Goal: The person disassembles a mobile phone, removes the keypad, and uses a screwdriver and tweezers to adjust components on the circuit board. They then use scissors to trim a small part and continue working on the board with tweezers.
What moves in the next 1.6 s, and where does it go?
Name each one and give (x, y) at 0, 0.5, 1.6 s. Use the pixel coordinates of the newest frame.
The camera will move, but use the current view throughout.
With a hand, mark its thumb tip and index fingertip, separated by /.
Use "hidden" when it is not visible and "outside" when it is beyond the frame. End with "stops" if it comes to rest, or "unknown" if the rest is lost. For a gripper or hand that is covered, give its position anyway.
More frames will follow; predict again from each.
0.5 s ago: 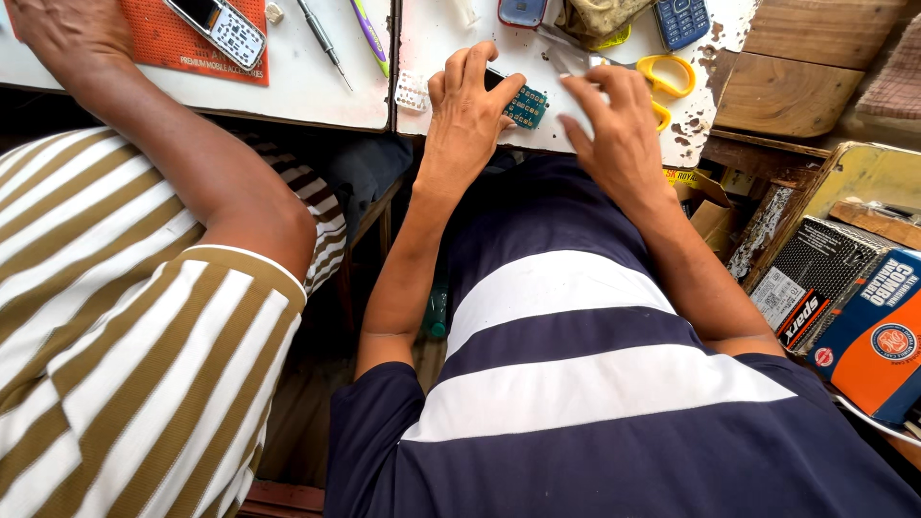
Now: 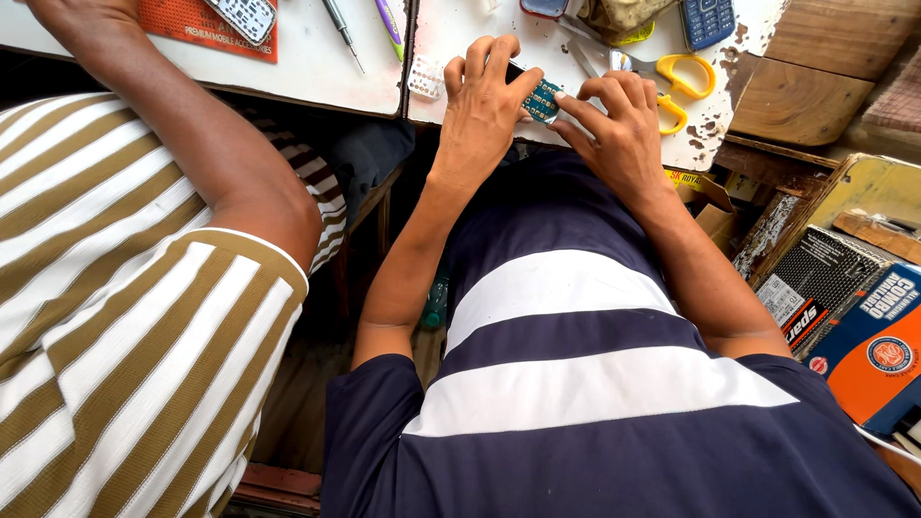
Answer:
opened phone with green circuit board: (534, 92) (533, 92) (515, 92)
left hand: (526, 115)/(538, 78) (525, 113)/(538, 78) (512, 116)/(521, 69)
right hand: (555, 127)/(559, 98) (555, 130)/(543, 121) (600, 110)/(599, 100)

